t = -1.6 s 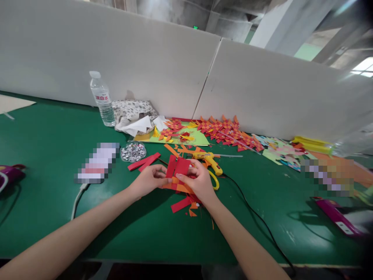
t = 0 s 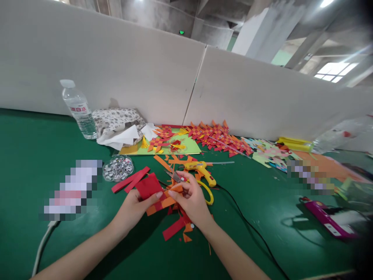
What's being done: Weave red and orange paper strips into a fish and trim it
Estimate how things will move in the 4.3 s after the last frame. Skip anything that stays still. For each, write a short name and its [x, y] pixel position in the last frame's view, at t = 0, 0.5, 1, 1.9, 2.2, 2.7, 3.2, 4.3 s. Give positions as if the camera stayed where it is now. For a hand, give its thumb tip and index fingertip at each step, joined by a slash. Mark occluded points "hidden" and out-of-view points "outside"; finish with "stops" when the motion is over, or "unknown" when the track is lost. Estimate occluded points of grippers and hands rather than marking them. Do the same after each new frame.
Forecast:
red and orange woven paper piece: [154, 194] [156, 192] [159, 187] [161, 188] [162, 186] [167, 189] [168, 191] [176, 194]
left hand: [164, 193]/[164, 195] [164, 191]/[162, 194] [167, 186]/[164, 190] unknown
right hand: [170, 191]/[176, 175] [173, 193]/[186, 165] [173, 190]/[182, 168] [166, 188]/[172, 178] [168, 185]/[175, 173] stops

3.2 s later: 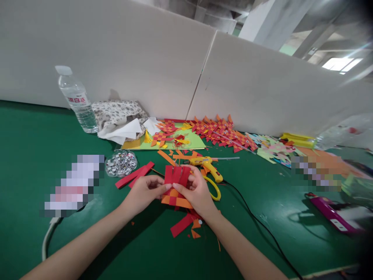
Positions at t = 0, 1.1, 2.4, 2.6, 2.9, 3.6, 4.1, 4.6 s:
red and orange woven paper piece: [176, 187] [184, 190] [183, 189] [183, 189] [184, 189] [180, 186] [176, 189] [176, 189]
left hand: [172, 186]/[168, 190] [176, 200]/[175, 194] [174, 204]/[173, 190] [175, 204]/[173, 190] [176, 197]/[175, 191] [174, 190]/[172, 190] [176, 190]/[180, 187] [176, 190]/[179, 186]
right hand: [175, 184]/[182, 167] [177, 184]/[184, 167] [177, 184]/[185, 169] [177, 183]/[186, 169] [178, 183]/[186, 169] [179, 183]/[187, 165] stops

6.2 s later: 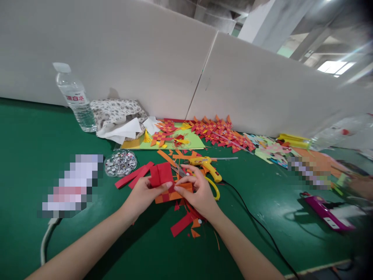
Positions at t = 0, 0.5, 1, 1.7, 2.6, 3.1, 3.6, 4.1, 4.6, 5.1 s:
red and orange woven paper piece: [167, 184] [167, 183] [134, 159] [126, 155] [150, 170] [149, 168] [149, 169] [153, 172] [168, 196] [173, 198]
orange paper strip: hidden hidden hidden hidden hidden hidden [177, 185] [181, 165] [179, 161] [182, 160]
red paper strip: [142, 173] [142, 173] [142, 173] [140, 169] [158, 151] [155, 164] stops
left hand: [174, 183]/[174, 183] [175, 188]/[174, 183] [141, 156]/[136, 158] [134, 154]/[129, 160] [155, 172]/[152, 171] [155, 169]/[151, 169] [156, 170]/[154, 168] [159, 174]/[157, 172] [173, 204]/[170, 174] [171, 210]/[173, 180]
right hand: [177, 187]/[183, 165] [176, 186]/[183, 165] [183, 177]/[186, 168] [152, 165]/[143, 160] [178, 176]/[173, 159] [185, 172]/[182, 173] [181, 178]/[178, 179] [187, 179]/[182, 172] [170, 191]/[176, 165] [173, 189]/[180, 163]

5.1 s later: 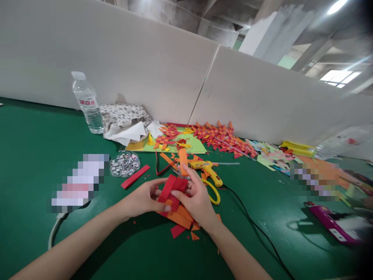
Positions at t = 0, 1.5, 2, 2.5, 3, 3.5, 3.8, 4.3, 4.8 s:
red and orange woven paper piece: [174, 199] [172, 191] [173, 195] [171, 195] [171, 194] [168, 181] [165, 183] [169, 186] [171, 192]
orange paper strip: [184, 163] [208, 150] [192, 155] [184, 164] [162, 171] [154, 183] [178, 166] [180, 165] [188, 159]
left hand: [172, 210]/[174, 181] [174, 198]/[169, 184] [171, 200]/[169, 184] [173, 198]/[169, 185] [171, 202]/[169, 188] [170, 195]/[167, 184] [171, 190]/[167, 177] [174, 194]/[173, 186] [176, 199]/[174, 191]
right hand: [174, 190]/[181, 165] [186, 184]/[203, 160] [180, 189]/[190, 169] [181, 192]/[187, 178] [176, 200]/[169, 186] [172, 207]/[166, 192] [174, 201]/[179, 178] [182, 196]/[181, 173] [180, 188]/[188, 167]

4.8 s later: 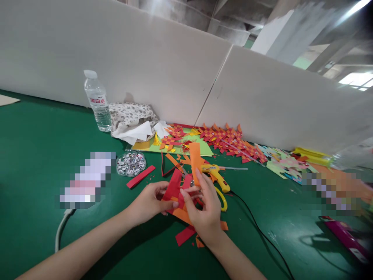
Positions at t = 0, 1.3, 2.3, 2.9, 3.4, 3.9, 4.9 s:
red and orange woven paper piece: [177, 196] [172, 197] [176, 193] [180, 207] [177, 208] [177, 215] [180, 203]
orange paper strip: [196, 163] [170, 172] [198, 166] [207, 182] [196, 216] [186, 213] [187, 216]
left hand: [182, 204]/[180, 196] [177, 189]/[176, 185] [177, 194]/[176, 187] [180, 203]/[178, 200] [178, 205]/[177, 201] [178, 210]/[183, 203] [181, 195]/[180, 199]
right hand: [187, 192]/[197, 172] [175, 224]/[177, 186] [206, 173]/[205, 171] [208, 180]/[218, 170] [206, 201]/[217, 186] [187, 198]/[178, 179] [187, 198]/[194, 167]

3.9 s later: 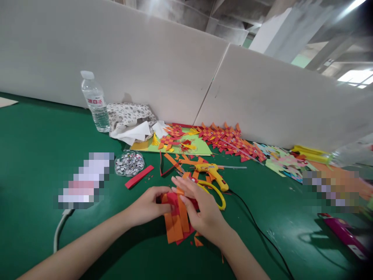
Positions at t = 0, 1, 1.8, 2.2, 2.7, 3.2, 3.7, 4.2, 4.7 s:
red and orange woven paper piece: [174, 214] [177, 202] [168, 188] [167, 185] [177, 180] [183, 184] [174, 191] [169, 205] [169, 200]
orange paper strip: [183, 212] [184, 215] [176, 195] [175, 190] [168, 174] [203, 199] [188, 193] [188, 203] [192, 203]
left hand: [175, 210]/[181, 202] [178, 194]/[178, 198] [168, 178]/[169, 181] [166, 176]/[166, 177] [165, 190]/[175, 182] [172, 201]/[184, 185] [167, 176]/[169, 172] [173, 189]/[167, 189] [173, 192]/[173, 180]
right hand: [184, 197]/[175, 178] [184, 197]/[191, 167] unknown

